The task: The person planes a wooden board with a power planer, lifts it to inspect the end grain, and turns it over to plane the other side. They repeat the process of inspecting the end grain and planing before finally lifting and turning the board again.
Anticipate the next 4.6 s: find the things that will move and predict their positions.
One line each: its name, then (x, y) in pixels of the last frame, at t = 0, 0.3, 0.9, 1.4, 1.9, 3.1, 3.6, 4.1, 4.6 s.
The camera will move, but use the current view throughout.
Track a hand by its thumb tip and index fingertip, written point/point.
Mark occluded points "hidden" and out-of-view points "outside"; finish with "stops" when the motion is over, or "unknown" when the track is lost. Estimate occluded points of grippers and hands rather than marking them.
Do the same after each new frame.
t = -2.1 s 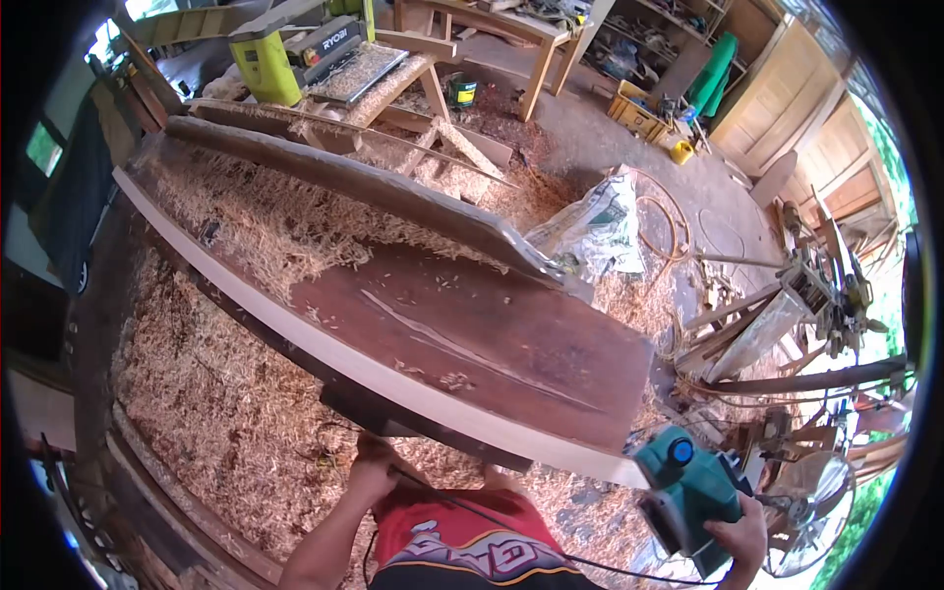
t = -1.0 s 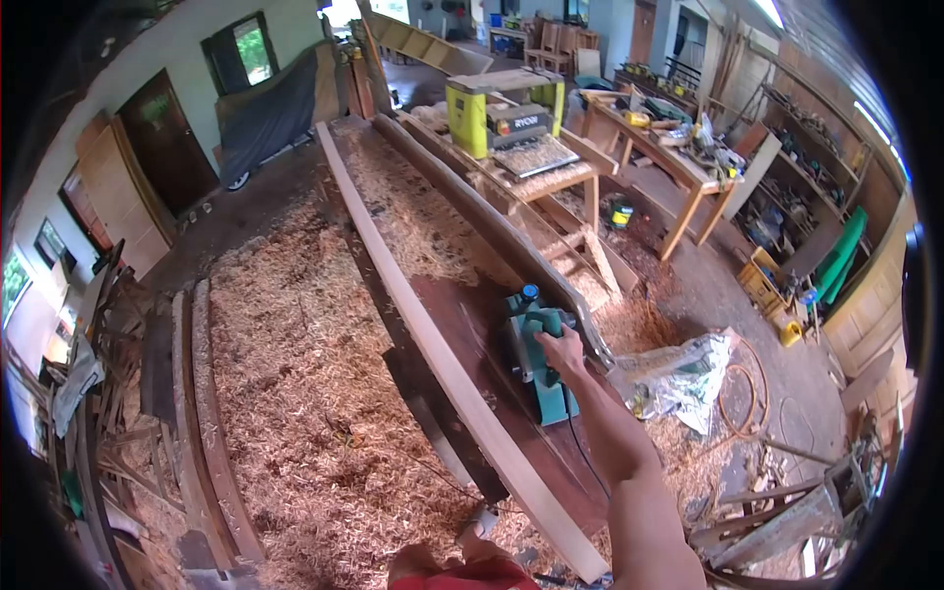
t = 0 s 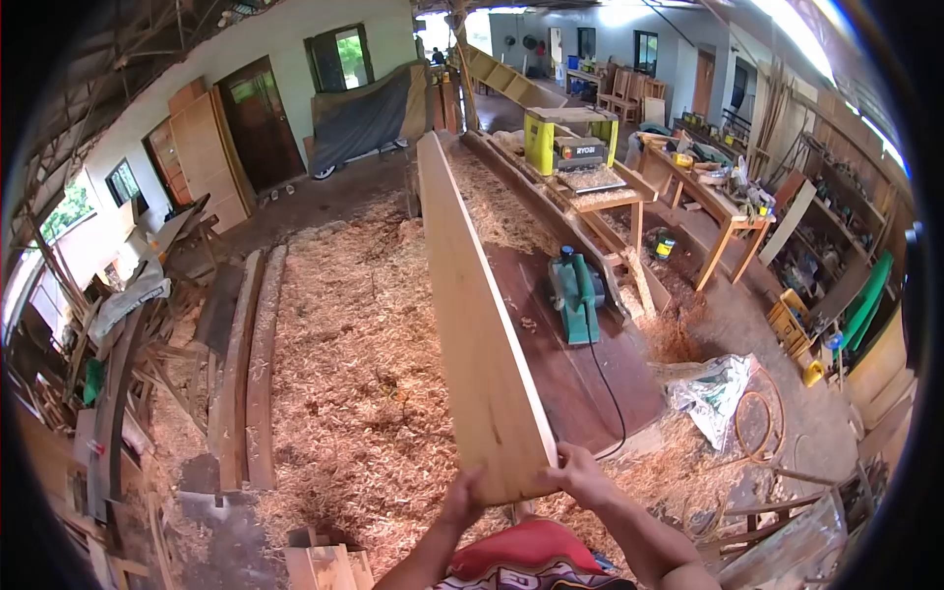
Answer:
long pale wooden board: (469, 302) (456, 288) (459, 270) (460, 265) (465, 263) (469, 255) (471, 239) (468, 218) (476, 245)
left hand: (473, 464)/(489, 457) (399, 393)/(422, 379) (397, 332)/(425, 317) (401, 328)/(437, 310) (410, 326)/(442, 313) (416, 309)/(451, 296) (401, 288)/(445, 277) (385, 252)/(431, 250) (416, 320)/(446, 307)
right hand: (537, 468)/(540, 454) (540, 464)/(508, 414) (520, 422)/(507, 373) (524, 417)/(511, 362) (532, 417)/(517, 364) (548, 397)/(526, 350) (666, 313)/(532, 317) (694, 279)/(530, 289) (660, 312)/(540, 334)

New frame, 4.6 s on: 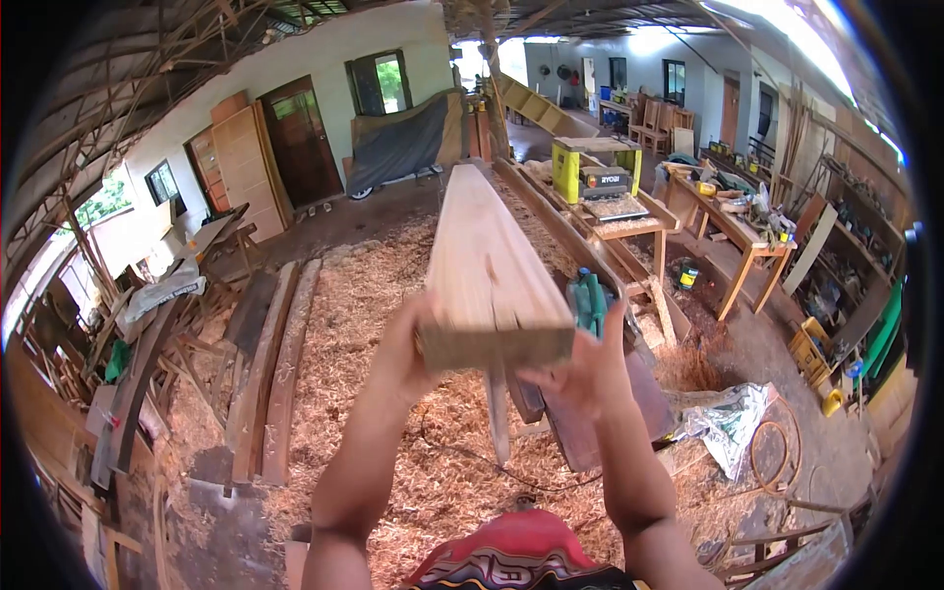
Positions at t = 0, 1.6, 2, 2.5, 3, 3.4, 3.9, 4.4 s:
long pale wooden board: (484, 248) (466, 335) (440, 373) (413, 352) (501, 360) (511, 452) (492, 368) (521, 369)
left hand: (425, 293)/(451, 290) (467, 504)/(428, 495) (421, 496)/(400, 484) (303, 543)/(289, 525) (272, 438)/(278, 423) (336, 346)/(350, 337) (478, 258)/(470, 260) (511, 272)/(518, 263)
right hand: (627, 295)/(527, 316) (481, 402)/(456, 415) (468, 385)/(441, 402) (422, 340)/(403, 355) (558, 330)/(534, 319) (580, 499)/(584, 481) (526, 511)/(529, 506) (524, 483)/(531, 486)

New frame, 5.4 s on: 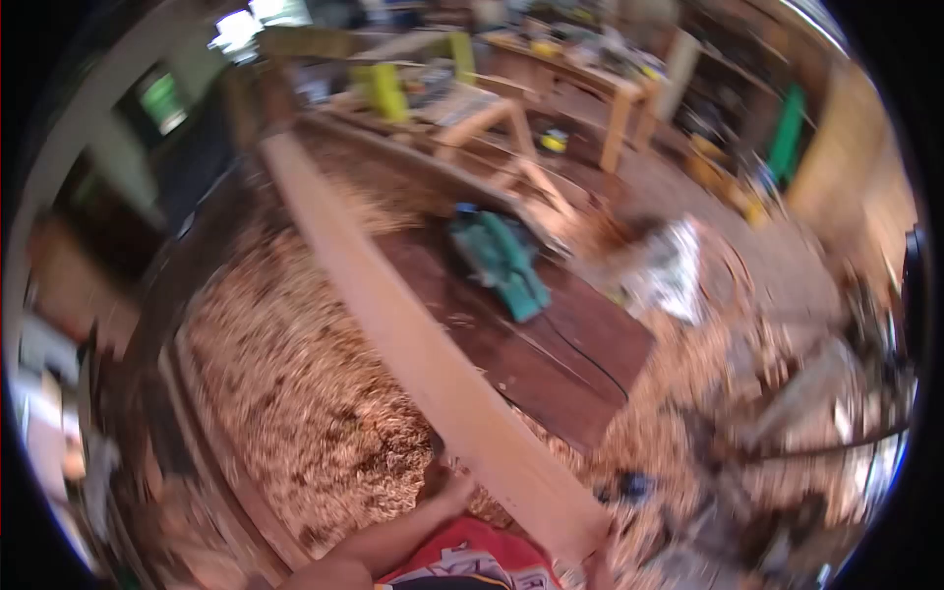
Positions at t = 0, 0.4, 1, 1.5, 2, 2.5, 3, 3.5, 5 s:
long pale wooden board: (406, 339) (327, 419) (269, 443) (277, 441) (270, 440) (226, 463) (226, 454) (226, 457) (400, 343)
teal electric hand planer: (499, 263) (499, 263) (499, 263) (499, 263) (499, 263) (499, 263) (499, 263) (499, 263) (554, 353)
left hand: (477, 465)/(477, 461) (413, 566)/(443, 529) outside outside outside/(311, 586) outside outside outside (476, 467)/(496, 463)
right hand: (618, 519)/(596, 508) (564, 564)/(524, 524) outside outside outside outside outside outside (562, 338)/(558, 328)

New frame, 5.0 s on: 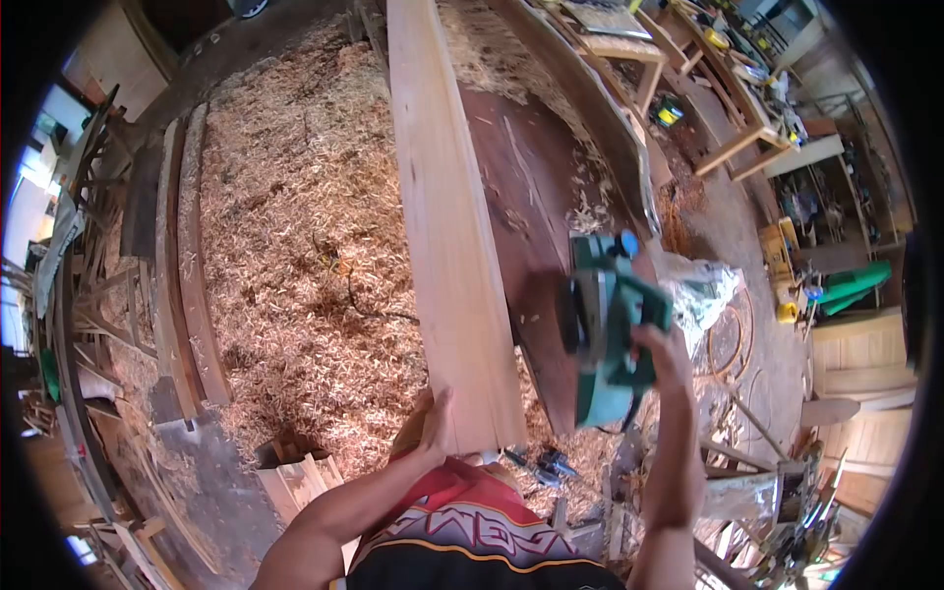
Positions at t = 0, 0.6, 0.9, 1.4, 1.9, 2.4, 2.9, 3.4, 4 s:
long pale wooden board: (447, 214) (508, 266) (508, 266) (470, 181) (491, 236) (491, 248) (487, 226) (487, 212) (466, 181)
teal electric hand planer: (612, 332) (553, 495) (538, 434) (491, 275) (535, 461) (470, 159) (556, 449) (648, 482) (611, 281)
left hand: (450, 393)/(469, 395) (564, 480)/(568, 455) (551, 400)/(535, 382) (441, 349)/(487, 366) (440, 348)/(486, 372) (443, 348)/(484, 369) (438, 345)/(485, 368) (503, 395)/(502, 381) (501, 404)/(492, 394)
right hand: (639, 327)/(636, 312) (547, 545)/(558, 526) (527, 487)/(540, 471) (487, 257)/(496, 263) (538, 522)/(543, 507) (461, 105)/(468, 127) (565, 505)/(573, 479) (651, 505)/(659, 492) (629, 274)/(645, 260)

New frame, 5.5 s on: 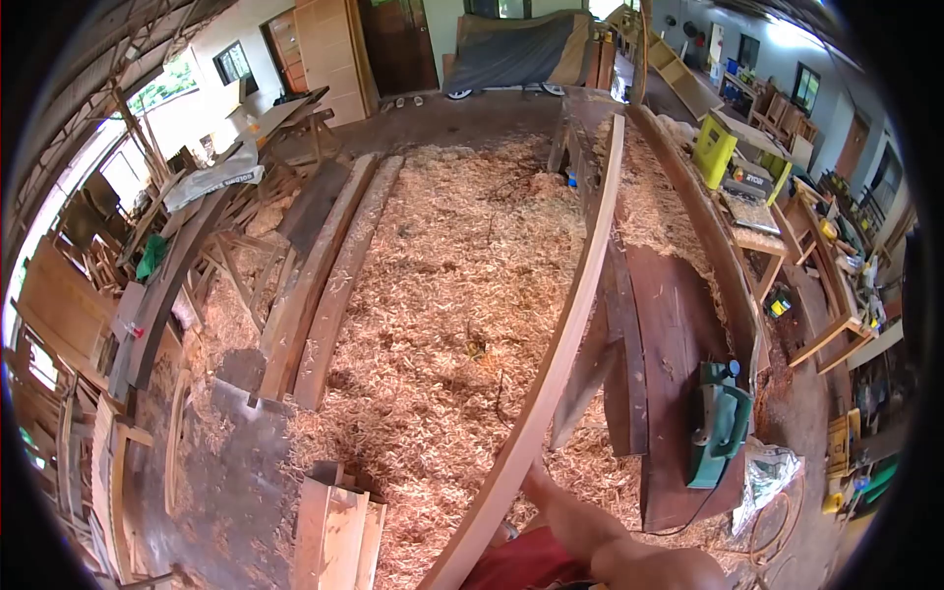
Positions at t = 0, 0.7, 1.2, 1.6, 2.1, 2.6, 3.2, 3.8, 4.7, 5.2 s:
long pale wooden board: hidden (514, 287) (546, 263) (646, 397) (608, 469) (647, 397) (602, 397) (636, 375) (727, 400) (752, 447)

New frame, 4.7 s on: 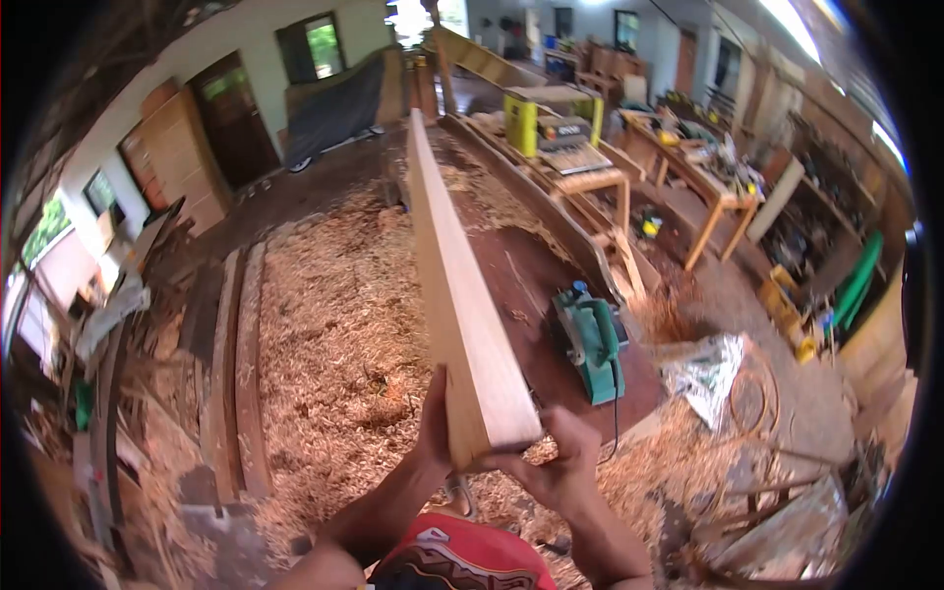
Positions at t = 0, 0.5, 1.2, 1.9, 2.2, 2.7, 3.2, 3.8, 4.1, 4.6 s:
long pale wooden board: (457, 288) (428, 279) (428, 294) (439, 267) (476, 302) (490, 320) (505, 336) (509, 339) (498, 316) (507, 333)
teal electric hand planer: (590, 341) (590, 341) (590, 341) (590, 341) (590, 341) (590, 341) (609, 385) (559, 485) (519, 367) (559, 474)
left hand: (432, 364)/(499, 364) (405, 322)/(479, 305) (404, 342)/(458, 332) (334, 295)/(402, 271) (417, 367)/(461, 364) (493, 438)/(512, 446) (504, 441)/(517, 450) (497, 436)/(513, 440) (491, 423)/(497, 429) (559, 428)/(548, 417)
right hand: (488, 461)/(529, 440) (437, 404)/(484, 375) (469, 436)/(508, 339) (506, 387)/(544, 313) (558, 432)/(561, 381) (595, 349)/(608, 336) (610, 370)/(610, 368) (557, 505)/(565, 499) (508, 350)/(517, 348) (561, 490)/(563, 487)

